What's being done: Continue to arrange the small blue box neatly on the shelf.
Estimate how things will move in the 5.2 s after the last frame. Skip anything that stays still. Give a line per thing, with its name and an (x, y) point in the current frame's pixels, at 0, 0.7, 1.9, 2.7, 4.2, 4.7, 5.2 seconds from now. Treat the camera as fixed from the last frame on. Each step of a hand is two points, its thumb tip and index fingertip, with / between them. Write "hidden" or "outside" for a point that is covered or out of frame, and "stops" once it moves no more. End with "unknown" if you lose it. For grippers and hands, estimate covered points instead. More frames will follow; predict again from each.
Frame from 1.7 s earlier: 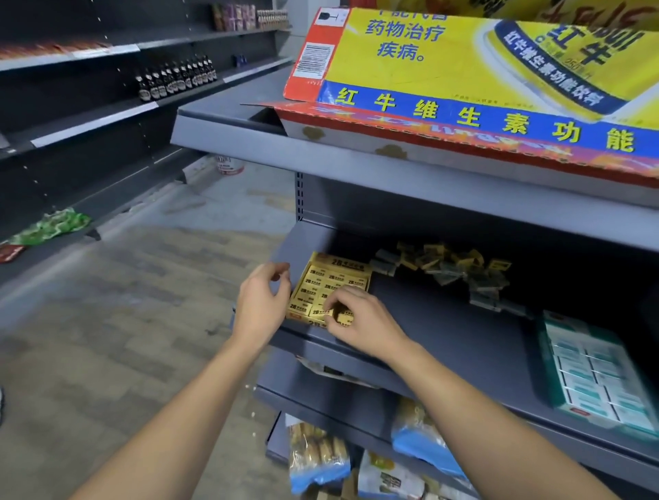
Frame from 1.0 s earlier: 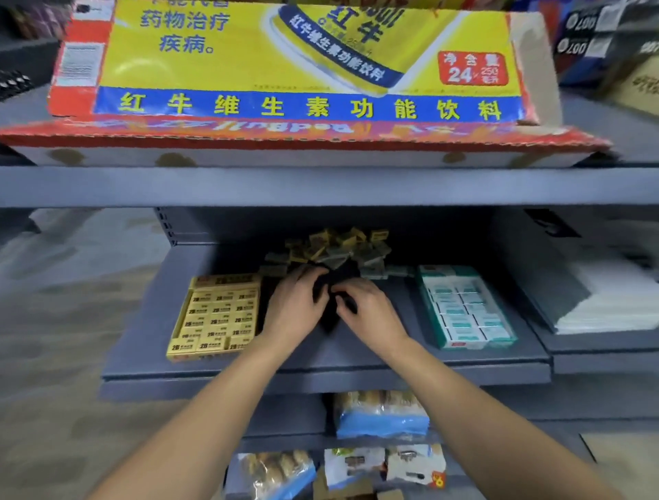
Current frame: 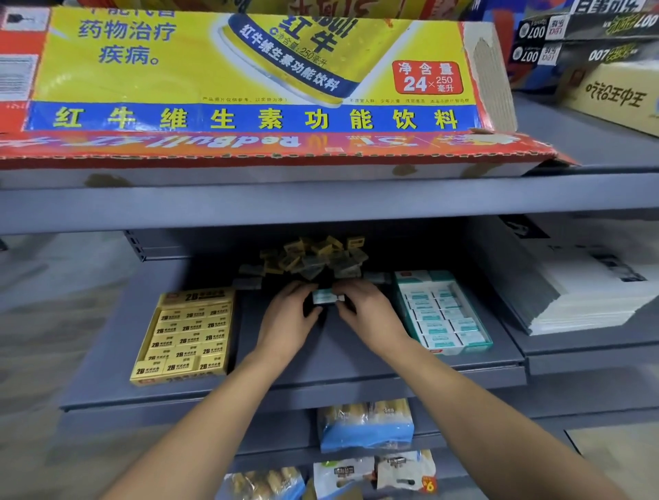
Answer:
small blue and white eraser box: (327, 297) (335, 290) (453, 312) hidden hidden hidden hidden
small blue and white eraser box: hidden hidden hidden hidden (324, 299) (342, 293) (411, 287)
left hand: (319, 305)/(316, 282) (323, 310)/(322, 282) (402, 293)/(407, 284) (327, 289)/(326, 276) (313, 304)/(311, 276) (329, 301)/(332, 280) (380, 305)/(382, 285)
right hand: (343, 304)/(336, 293) (334, 293)/(341, 279) (459, 312)/(447, 308) (362, 283)/(353, 267) (333, 306)/(328, 278) (352, 300)/(343, 283) (423, 294)/(414, 284)

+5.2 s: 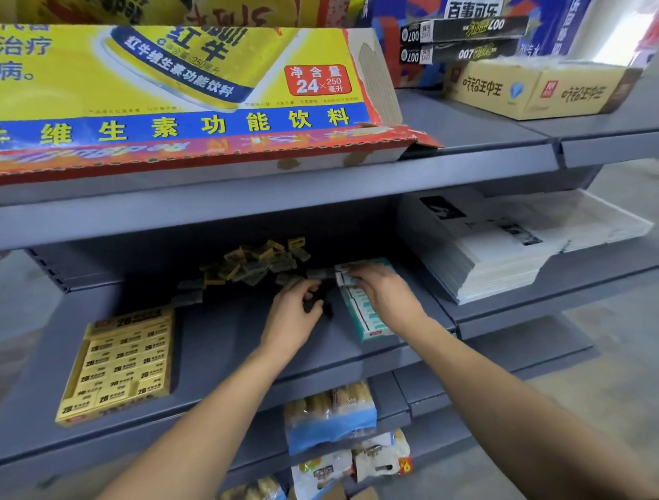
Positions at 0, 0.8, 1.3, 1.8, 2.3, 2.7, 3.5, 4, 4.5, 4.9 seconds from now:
small blue and white eraser box: (348, 277) (358, 289) hidden hidden hidden hidden hidden hidden hidden hidden
small blue and white eraser box: (288, 279) (288, 279) (288, 279) (284, 281) (267, 290) (264, 295) (337, 279) (381, 283) hidden hidden
left hand: (319, 299)/(320, 279) (324, 300)/(326, 284) (279, 296)/(281, 282) (255, 298)/(253, 284) (258, 302)/(254, 289) (250, 311)/(243, 288) (334, 290)/(330, 277) (346, 287)/(339, 277) (337, 290)/(331, 281) (267, 295)/(260, 287)
right hand: (359, 282)/(351, 274) (369, 291)/(356, 289) (311, 286)/(304, 279) (292, 281)/(286, 276) (281, 297)/(268, 280) (272, 297)/(266, 269) (344, 282)/(337, 275) (387, 287)/(379, 281) (380, 286)/(367, 282) (303, 290)/(290, 281)

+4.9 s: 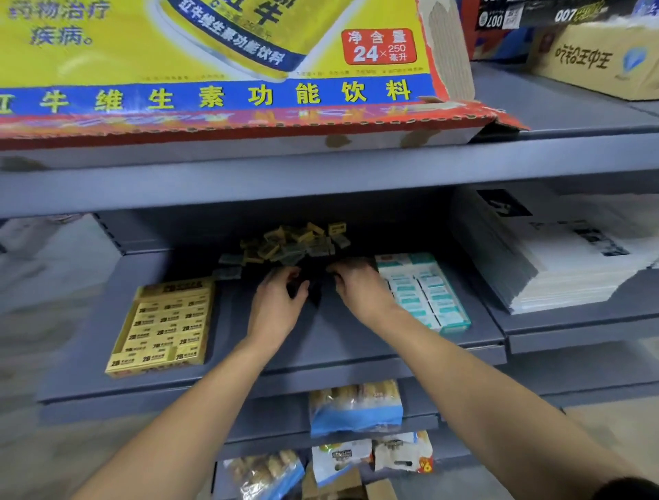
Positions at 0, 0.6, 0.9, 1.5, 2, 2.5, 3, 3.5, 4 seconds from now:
small blue and white eraser box: hidden hidden (300, 277) (300, 280) (310, 278) (393, 265) (398, 273) hidden hidden
left hand: (305, 279)/(298, 270) (294, 272)/(290, 260) (282, 285)/(279, 265) (276, 293)/(276, 274) (298, 286)/(296, 270) (354, 280)/(352, 262) (356, 280)/(355, 266) (306, 281)/(302, 266) (270, 276)/(269, 264)
right hand: (342, 278)/(329, 267) (354, 265)/(345, 259) (302, 284)/(295, 257) (293, 288)/(287, 260) (314, 286)/(308, 271) (407, 268)/(396, 258) (405, 277)/(396, 271) (346, 266)/(339, 262) (311, 256)/(300, 232)

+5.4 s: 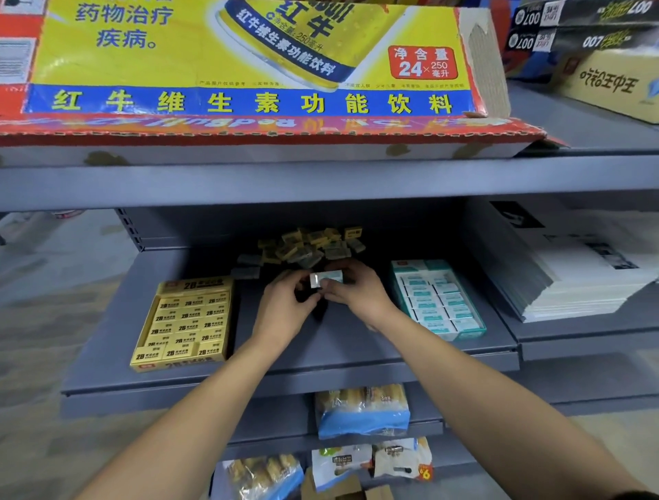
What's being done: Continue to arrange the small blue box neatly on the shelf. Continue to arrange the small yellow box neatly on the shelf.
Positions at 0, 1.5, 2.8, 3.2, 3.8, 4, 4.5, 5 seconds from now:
small blue and white eraser box: (326, 278) (435, 277) hidden hidden hidden hidden hidden hidden
small yellow eraser box: hidden hidden hidden hidden (292, 267) (292, 278) (299, 288) (295, 282)
left hand: (317, 293)/(314, 274) (377, 287)/(381, 271) (264, 284)/(266, 267) (259, 274)/(260, 260) (257, 282)/(258, 266) (276, 289)/(276, 271) (288, 296)/(291, 271) (286, 292)/(286, 272)
right hand: (324, 282)/(326, 270) (448, 285)/(430, 277) (297, 283)/(290, 274) (294, 272)/(289, 259) (301, 270)/(288, 252) (297, 285)/(290, 266) (310, 286)/(302, 279) (303, 292)/(305, 272)

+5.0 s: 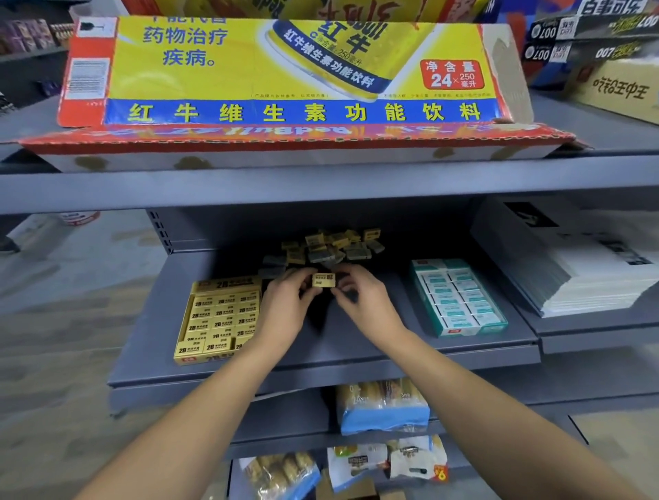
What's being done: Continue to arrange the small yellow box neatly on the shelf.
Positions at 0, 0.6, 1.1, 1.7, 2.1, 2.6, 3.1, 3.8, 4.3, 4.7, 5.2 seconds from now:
small yellow eraser box: (323, 280) (329, 279) (290, 279) (247, 340) stops
small yellow eraser box: hidden hidden hidden hidden hidden (291, 257) (294, 255) (296, 264) (316, 277) (318, 276) (309, 275)
left hand: (318, 289)/(318, 270) (321, 285)/(322, 266) (280, 286)/(277, 268) (173, 316)/(177, 299) (186, 315)/(191, 300) (253, 288)/(252, 270) (276, 269)/(274, 253) (279, 274)/(274, 254) (305, 284)/(305, 259) (311, 283)/(312, 264) (302, 283)/(303, 264)
right hand: (335, 289)/(336, 269) (337, 271)/(336, 264) (294, 284)/(291, 274) (240, 329)/(237, 323) (244, 343)/(244, 337) (282, 296)/(279, 289) (307, 268)/(308, 252) (304, 273)/(299, 243) (326, 275)/(323, 266) (324, 286)/(326, 266) (318, 283)/(320, 265)

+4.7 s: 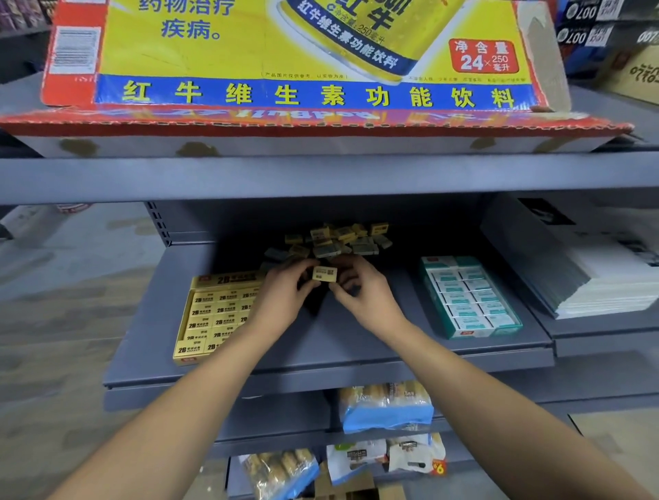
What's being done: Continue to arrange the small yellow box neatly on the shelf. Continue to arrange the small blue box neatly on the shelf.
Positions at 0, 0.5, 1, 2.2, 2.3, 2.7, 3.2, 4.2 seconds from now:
small yellow eraser box: (325, 273) (315, 272) (320, 272) (210, 312) (199, 324) hidden hidden hidden
left hand: (317, 281)/(318, 260) (307, 280)/(309, 260) (303, 279)/(304, 255) (145, 324)/(155, 300) (130, 334)/(142, 310) (135, 337)/(145, 314) (269, 285)/(274, 263) (299, 267)/(302, 252)
right hand: (331, 283)/(333, 263) (325, 281)/(327, 262) (326, 280)/(327, 254) (211, 315)/(208, 308) (200, 325)/(198, 319) (199, 336)/(197, 335) (300, 290)/(292, 284) (340, 262)/(330, 242)

